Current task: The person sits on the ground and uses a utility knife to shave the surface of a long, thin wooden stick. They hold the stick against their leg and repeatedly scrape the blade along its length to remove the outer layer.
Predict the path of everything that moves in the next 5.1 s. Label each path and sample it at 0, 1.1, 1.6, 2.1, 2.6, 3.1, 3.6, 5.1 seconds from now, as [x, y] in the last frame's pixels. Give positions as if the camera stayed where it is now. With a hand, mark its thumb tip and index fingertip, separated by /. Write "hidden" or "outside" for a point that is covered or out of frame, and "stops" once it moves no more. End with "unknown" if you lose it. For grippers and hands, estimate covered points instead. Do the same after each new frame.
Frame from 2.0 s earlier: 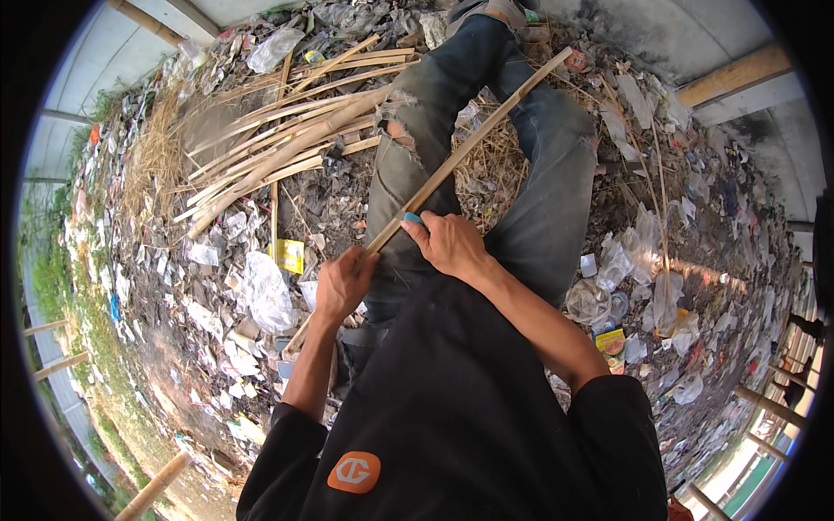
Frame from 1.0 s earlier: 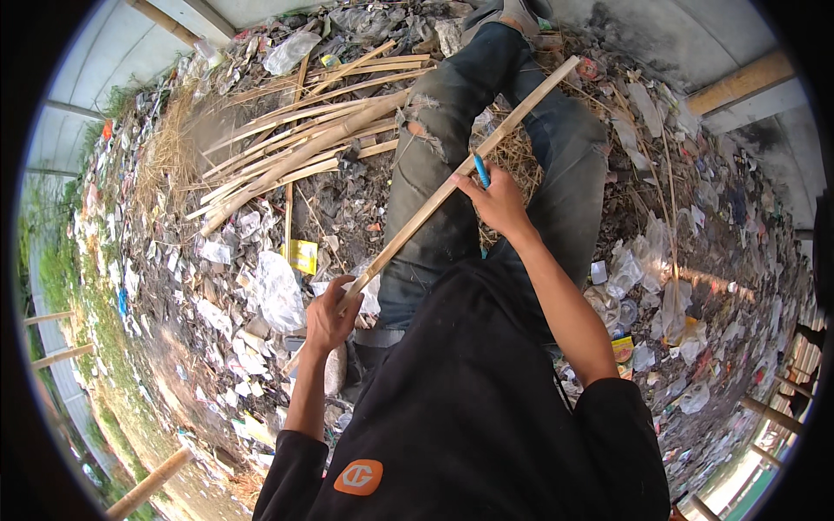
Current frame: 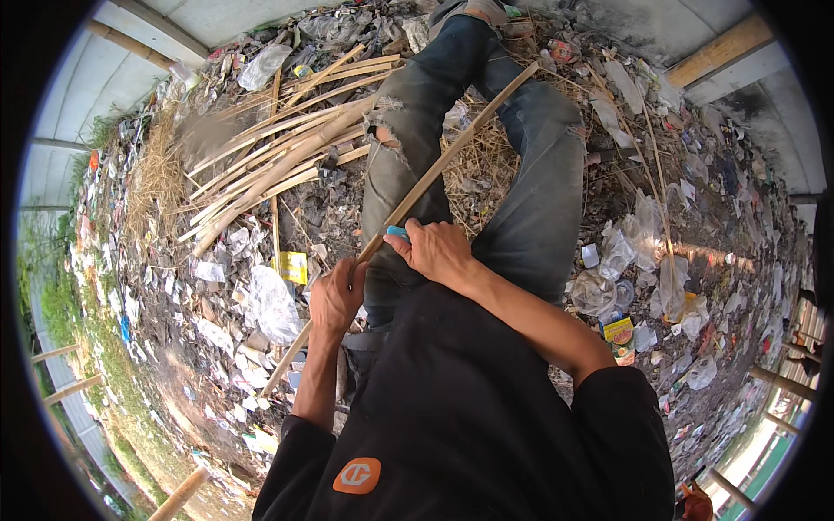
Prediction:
long thin bamboo stick: [395, 219] [373, 256] [373, 246] [378, 218] [392, 211] [386, 231] [411, 204] [379, 247]
blue utility knife: [397, 233] [452, 190] [517, 129] [438, 178] [412, 205] [445, 171] [480, 146] [425, 197]
left hand: [363, 264]/[354, 264] [326, 323]/[320, 325] [323, 316]/[318, 318] [334, 287]/[332, 288] [360, 257]/[356, 258] [339, 307]/[332, 306] [344, 291]/[337, 272] [322, 362]/[315, 370]
right hand: [388, 237]/[418, 240] [421, 196]/[446, 188] [481, 113]/[479, 123] [423, 177]/[439, 182] [402, 209]/[428, 219] [433, 173]/[453, 184] [451, 144]/[451, 153] [417, 202]/[437, 211]

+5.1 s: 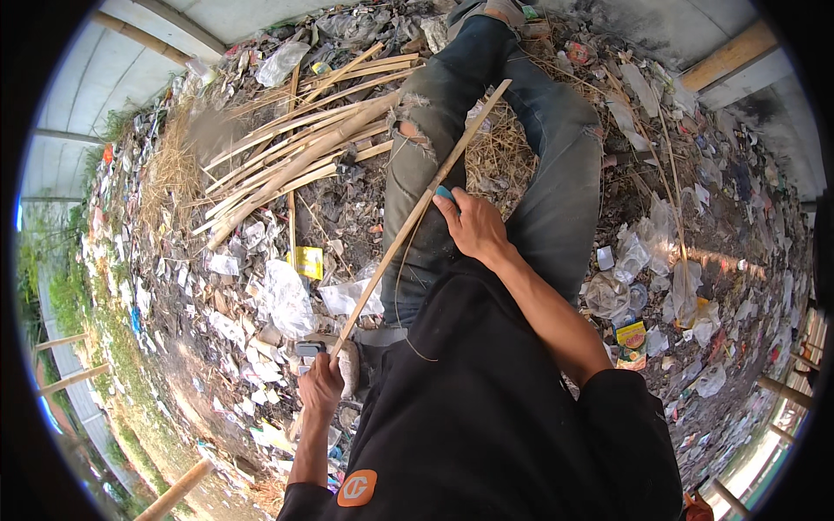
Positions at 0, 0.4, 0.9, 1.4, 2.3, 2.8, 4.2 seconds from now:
long thin bamboo stick: [396, 244] [395, 238] [394, 234] [395, 224] [406, 220] [401, 219] [443, 155]
blue utility knife: [444, 194] [450, 188] [442, 195] [456, 183] [484, 129] [491, 105] [430, 201]
left hand: [334, 356]/[328, 364] [327, 335]/[324, 340] [328, 331]/[325, 338] [326, 317]/[323, 320] [341, 326]/[339, 334] [331, 328]/[331, 334] [382, 244]/[380, 263]
right hand: [437, 199]/[456, 209] [441, 189]/[460, 199] [432, 199]/[455, 206] [446, 189]/[468, 195] [475, 131]/[492, 149] [483, 105]/[497, 122] [424, 206]/[449, 212]

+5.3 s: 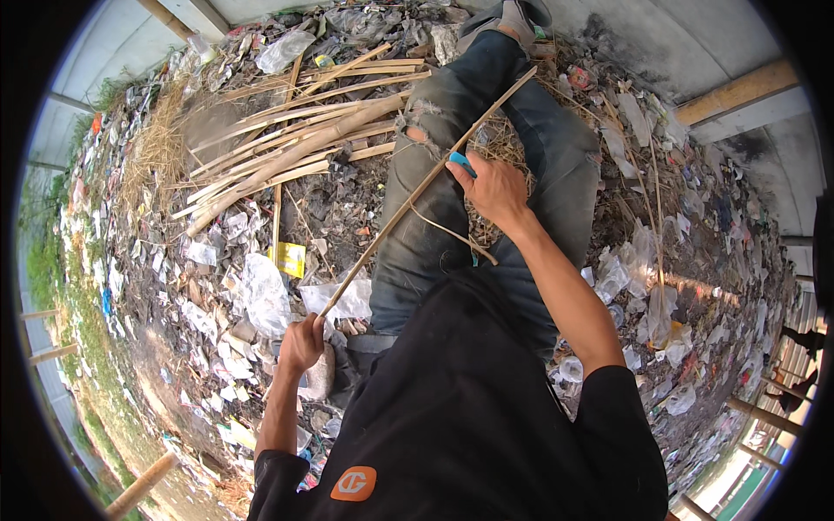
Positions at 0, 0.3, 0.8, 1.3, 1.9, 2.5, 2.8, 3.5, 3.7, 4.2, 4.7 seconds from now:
long thin bamboo stick: [391, 225] [393, 220] [393, 218] [418, 194] [433, 182] [402, 213] [376, 244] [406, 203] [403, 206] [416, 199] [426, 192]
blue utility knife: [461, 163] [455, 189] [479, 136] [474, 168] [422, 216] [430, 199] [515, 147] [491, 139] [482, 143] [436, 178] [433, 191]
left hand: [320, 318]/[316, 327] [315, 316]/[312, 326] [313, 311]/[309, 320] [361, 271]/[352, 285] [400, 232]/[383, 241] [356, 277]/[339, 284] [299, 350]/[291, 357] [336, 284]/[323, 288] [338, 284]/[325, 288] [351, 280]/[338, 286] [386, 243]/[370, 250]
right hand: [450, 165]/[473, 171] [446, 188]/[469, 184] [457, 138]/[463, 134] [466, 168]/[477, 184] [418, 221]/[437, 232] [433, 200]/[448, 216] [506, 149]/[508, 173] [495, 147]/[500, 161] [478, 149]/[484, 167] [445, 178]/[457, 198] [434, 191]/[448, 209]

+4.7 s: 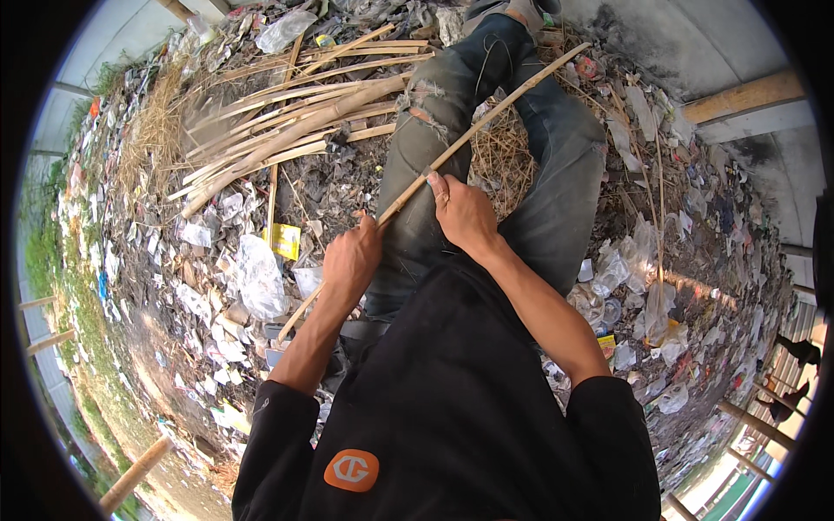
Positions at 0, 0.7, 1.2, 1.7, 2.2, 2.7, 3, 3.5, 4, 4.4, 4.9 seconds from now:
long thin bamboo stick: [425, 176] [436, 166] [434, 172] [435, 164] [435, 162] [431, 167] [426, 172] [424, 175] [417, 178] [402, 193] [379, 215]
blue utility knife: [431, 175] [424, 187] [440, 181] [503, 147] [437, 179] [451, 159] [447, 164] [496, 124] [512, 113] [563, 93] [637, 79]
left hand: [382, 227]/[365, 234] [395, 216]/[381, 223] [396, 216]/[381, 220] [394, 213]/[380, 221] [394, 210]/[382, 222] [394, 211]/[381, 224] [392, 213]/[378, 228] [366, 238]/[352, 250] [343, 256]/[333, 263] [318, 275]/[312, 279] [294, 303]/[292, 303]
right hand: [433, 175]/[446, 194] [431, 178]/[440, 203] [416, 192]/[436, 195] [473, 152]/[478, 162] [439, 183]/[453, 201] [440, 163]/[463, 182] [436, 172]/[457, 186] [474, 134]/[494, 154] [496, 118]/[520, 135] [544, 96]/[560, 124] [626, 74]/[626, 97]

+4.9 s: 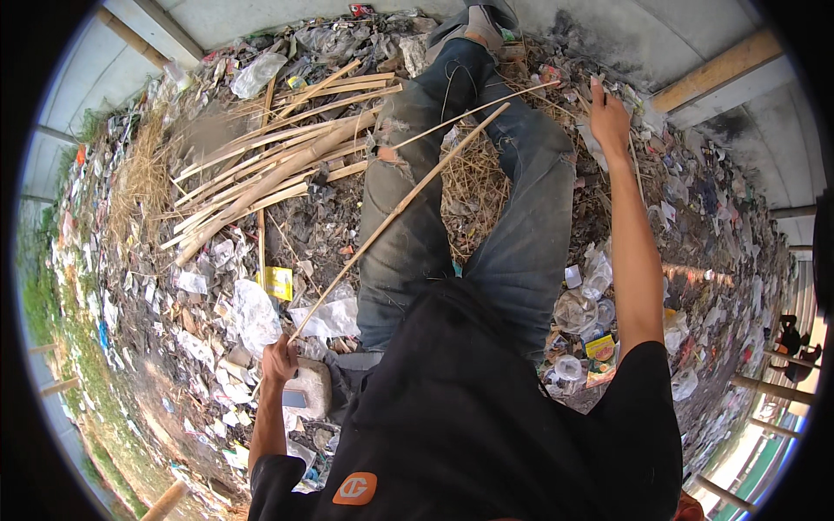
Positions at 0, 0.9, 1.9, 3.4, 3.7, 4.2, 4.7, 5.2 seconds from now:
long thin bamboo stick: [365, 247] [241, 229] [403, 216] [399, 230] [397, 228] [403, 223] [421, 198] [467, 151]
blue utility knife: [598, 82] [529, 109] [400, 245] [479, 173] [464, 166] [501, 141] [509, 126] [502, 136]
left hand: [292, 340]/[290, 340] [274, 312]/[287, 333] [373, 262]/[362, 275] [330, 336]/[322, 349] [329, 335]/[322, 347] [331, 331]/[324, 343] [360, 277]/[354, 268] [396, 268]/[398, 248]
right hand: [586, 79]/[590, 102] [516, 106]/[525, 135] [390, 250]/[416, 256] [459, 173]/[467, 161] [450, 165]/[454, 156] [477, 134]/[480, 147] [485, 117]/[473, 129] [465, 136]/[458, 144]

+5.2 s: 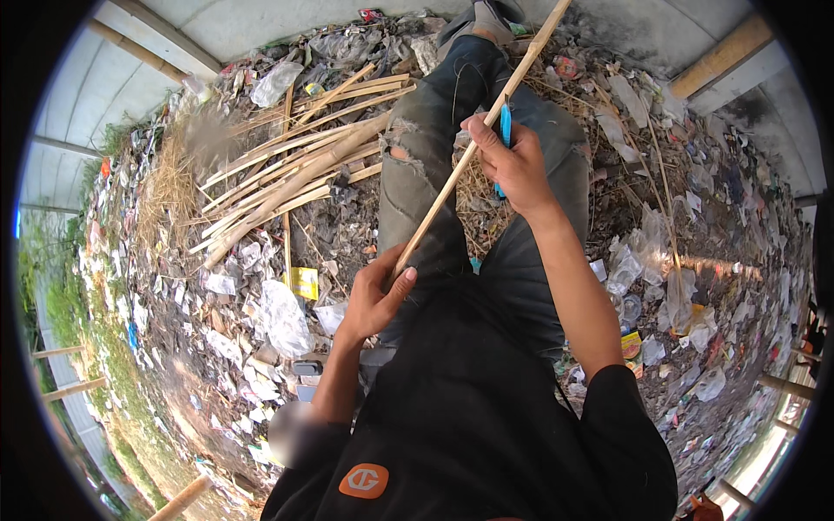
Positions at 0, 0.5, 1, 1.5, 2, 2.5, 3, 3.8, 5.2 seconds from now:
long thin bamboo stick: [473, 147] [463, 121] [464, 121] [448, 116] [442, 134] [446, 164] [442, 122] [448, 168] [461, 115]
blue utility knife: [506, 130] [430, 235] [439, 208] [416, 235] [438, 189] [608, 64] [432, 222] [615, 94] [466, 146]
left hand: [410, 265]/[413, 246] [417, 244]/[410, 221] [412, 262]/[405, 241] [404, 258]/[398, 236] [395, 274]/[387, 251] [363, 321]/[360, 299] [391, 273]/[384, 248] [366, 323]/[362, 302] [398, 262]/[387, 235]
right hand: [468, 132]/[463, 141] [423, 245]/[448, 241] [434, 215]/[455, 214] [418, 224]/[444, 219] [429, 199]/[456, 190] [593, 60]/[590, 83] [430, 225]/[450, 214] [612, 93]/[606, 110] [453, 161]/[476, 170]

